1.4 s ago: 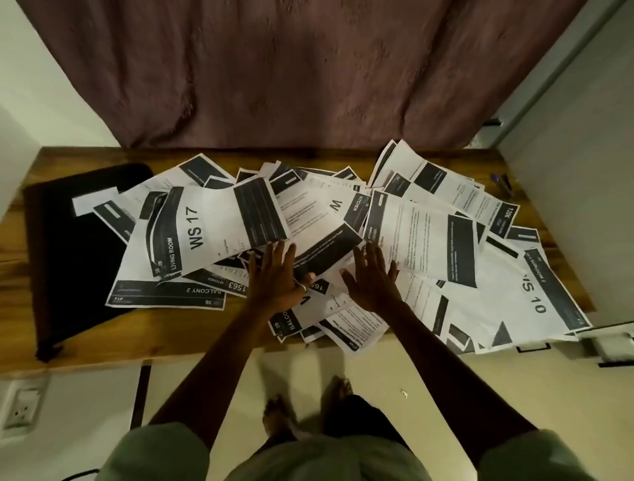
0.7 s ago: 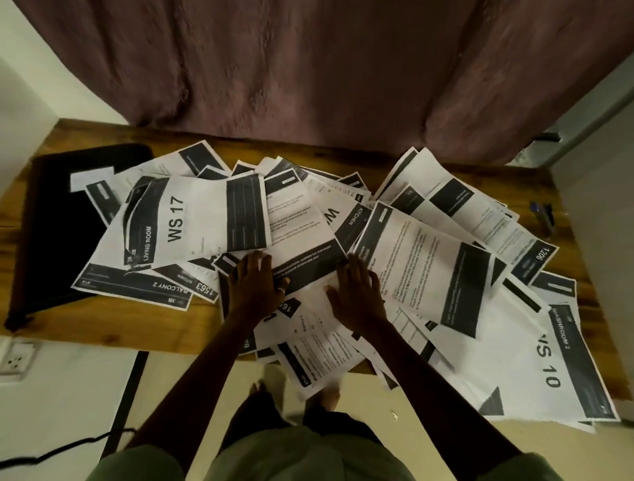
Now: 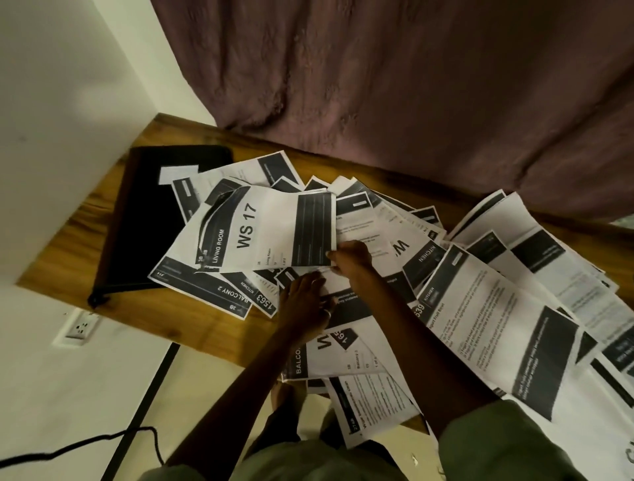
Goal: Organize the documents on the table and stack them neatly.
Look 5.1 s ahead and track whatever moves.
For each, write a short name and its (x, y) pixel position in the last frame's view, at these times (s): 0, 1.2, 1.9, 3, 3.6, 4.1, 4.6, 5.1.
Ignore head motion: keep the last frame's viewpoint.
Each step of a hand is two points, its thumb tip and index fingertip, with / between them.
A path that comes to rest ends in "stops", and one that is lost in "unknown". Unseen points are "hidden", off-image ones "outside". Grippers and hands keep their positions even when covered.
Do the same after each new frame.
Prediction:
WS 17 living room sheets: (266, 230) (335, 293) (329, 292) (280, 278) (268, 283) hidden hidden hidden
printed sheet 2683: (365, 238) (365, 238) (365, 238) (399, 210) (322, 261) (323, 268) (361, 283) (375, 295)
printed sheet 2639: (497, 332) (497, 332) (497, 332) (497, 332) (497, 332) (497, 332) (496, 327) (502, 348)
left hand: (334, 296)/(323, 272) (300, 272)/(304, 265) (300, 273)/(298, 262) (249, 260)/(247, 258) (264, 234)/(272, 234) (286, 254)/(278, 240) (325, 275)/(322, 261) (338, 287)/(333, 274)
right hand: (327, 253)/(330, 253) (360, 249)/(374, 245) (380, 239)/(380, 245) (436, 217)/(438, 215) (351, 260)/(357, 259) (382, 257)/(380, 262) (470, 302)/(501, 267) (500, 294)/(504, 286)

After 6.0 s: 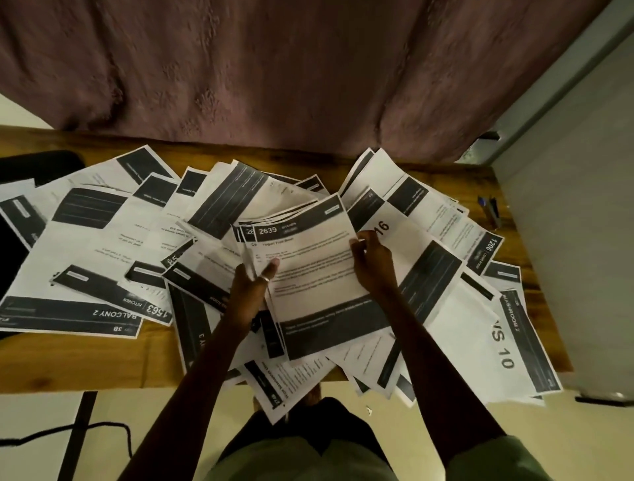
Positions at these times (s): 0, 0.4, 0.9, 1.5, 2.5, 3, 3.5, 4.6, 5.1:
printed sheet 2639: (317, 278) (322, 285) (340, 283) (341, 282) hidden hidden hidden hidden hidden
WS 16 living room sheets: (408, 256) (395, 260) (403, 260) (424, 237) (329, 256) (328, 256) (342, 249) (326, 255) hidden
bunch of sheets headed 1206: (426, 208) (426, 208) (426, 208) (426, 208) (426, 208) (421, 217) (419, 219) (430, 171) (330, 287)
left hand: (274, 266)/(272, 260) (271, 287)/(258, 269) (271, 284)/(258, 272) (268, 282)/(256, 273) (278, 280)/(268, 268) (279, 280)/(274, 280) (301, 277)/(291, 272) (296, 283)/(274, 266) (290, 258)/(281, 262)
right hand: (354, 240)/(357, 239) (397, 249)/(426, 227) (402, 259)/(413, 232) (442, 229)/(446, 210) (359, 242)/(364, 233) (426, 216)/(440, 192) (426, 208)/(430, 199) (488, 138)/(483, 132) (364, 263)/(369, 257)

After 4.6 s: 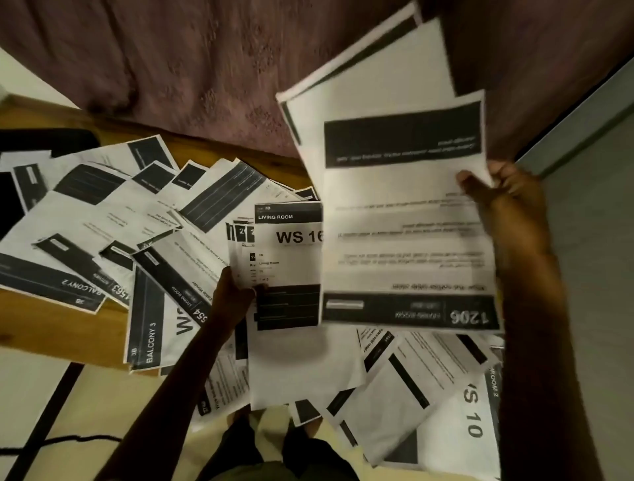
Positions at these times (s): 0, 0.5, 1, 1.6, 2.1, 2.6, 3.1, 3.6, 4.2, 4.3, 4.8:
bunch of sheets headed 1206: (401, 198) (296, 302) (290, 308) (301, 315) (304, 319) (293, 349) (287, 394) (296, 393) stops
pre-wash sorting instruction sheet: (408, 382) (408, 382) (408, 382) (405, 367) (408, 357) (381, 259) (318, 312) (334, 320) (343, 326) (344, 325) (343, 320)
WS 10 washroom sheet: (458, 417) (458, 417) (458, 417) (458, 417) (458, 417) (458, 417) (458, 417) (437, 399) (447, 414) (461, 419) (530, 407)
printed sheet 2641: (478, 330) (478, 330) (478, 330) (478, 330) (478, 330) (478, 330) (478, 330) (478, 330) (478, 330) (478, 330) (445, 343)
left hand: (259, 291)/(244, 269) (256, 265)/(250, 267) (266, 279)/(245, 262) (280, 287)/(270, 257) (284, 288)/(271, 259) (285, 288)/(277, 262) (286, 275)/(279, 259) (306, 293)/(298, 259) (314, 295)/(304, 256) stops
right hand: (463, 172)/(462, 166) (336, 284)/(346, 279) (329, 278)/(343, 275) (432, 341)/(476, 345) (431, 327)/(452, 316) (436, 203)/(450, 190) (358, 273)/(373, 261) (465, 412)/(509, 445) (441, 440)/(454, 448) (470, 444)/(480, 454) (585, 443)/(576, 445)

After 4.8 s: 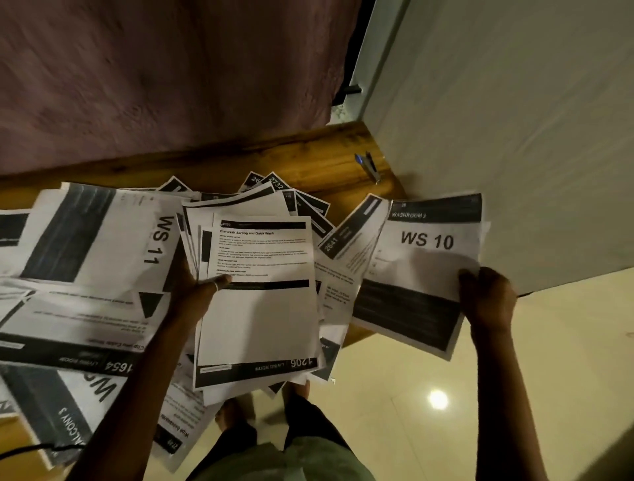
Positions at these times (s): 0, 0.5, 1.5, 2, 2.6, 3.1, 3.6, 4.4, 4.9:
bunch of sheets headed 1206: (258, 372) (258, 369) (271, 370) (278, 371) (231, 378) (236, 377) (236, 377) (235, 379) hidden
WS 10 washroom sheet: (421, 270) (443, 261) (271, 343) (228, 286) (154, 304) (160, 302) (147, 305) (119, 315) (32, 268)
printed sheet 2641: (347, 258) (374, 213) (229, 278) hidden hidden hidden hidden hidden hidden
white instruction sheet 3564: hidden hidden (302, 236) (302, 236) (286, 321) (286, 319) (283, 325) (274, 227) (189, 324)
left hand: (230, 279)/(205, 249) (230, 277)/(207, 248) (219, 273)/(210, 257) (192, 247)/(207, 250) (149, 296)/(126, 281) (155, 301)/(131, 285) (152, 301)/(132, 283) (150, 299)/(131, 282) (122, 294)/(132, 290)
right hand: (468, 273)/(464, 277) (473, 285)/(468, 280) (340, 329)/(339, 328) (292, 267)/(306, 263) (295, 259)/(305, 247) (275, 271)/(292, 264) (258, 287)/(265, 249) (258, 172)/(273, 176) (154, 304)/(148, 300)

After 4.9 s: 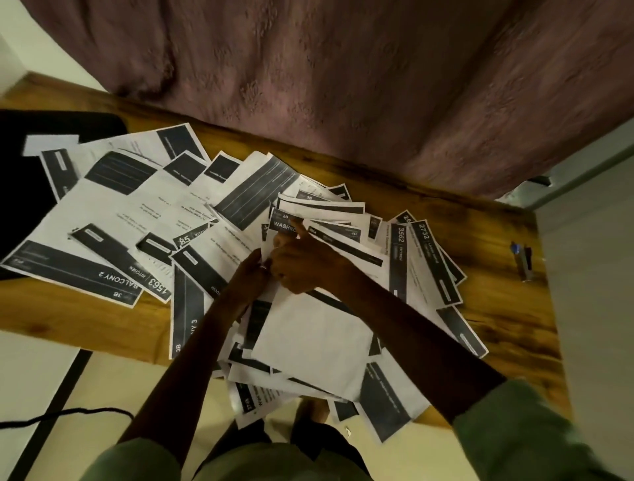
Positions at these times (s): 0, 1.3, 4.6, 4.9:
white instruction sheet 3564: (319, 317) (342, 223) hidden hidden
bunch of sheets headed 3562: (411, 263) (411, 263) (489, 192) (455, 210)
left hand: (272, 259)/(277, 259) (317, 217)/(296, 185) (444, 144)/(444, 124) unknown
right hand: (288, 280)/(284, 274) (372, 242)/(392, 222) unknown

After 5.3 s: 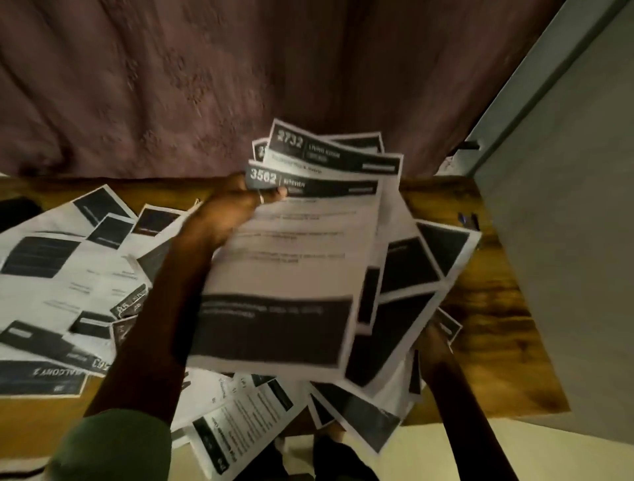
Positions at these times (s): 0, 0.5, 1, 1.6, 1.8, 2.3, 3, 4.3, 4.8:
bunch of sheets headed 3562: (292, 263) (290, 338) (289, 339) (297, 338) (298, 340) (298, 339) (255, 321) (345, 243) (303, 141)
printed sheet 2933: (426, 330) (426, 330) (432, 324) (430, 320) (456, 303) (466, 300) (313, 331) (322, 327) (310, 242)
left hand: (287, 192)/(283, 182) (275, 278)/(272, 267) (272, 272)/(269, 267) (271, 273)/(267, 270) (271, 273)/(268, 269) (273, 273)/(271, 270) (280, 275)/(276, 271) (303, 283)/(288, 273) (259, 236)/(247, 209)

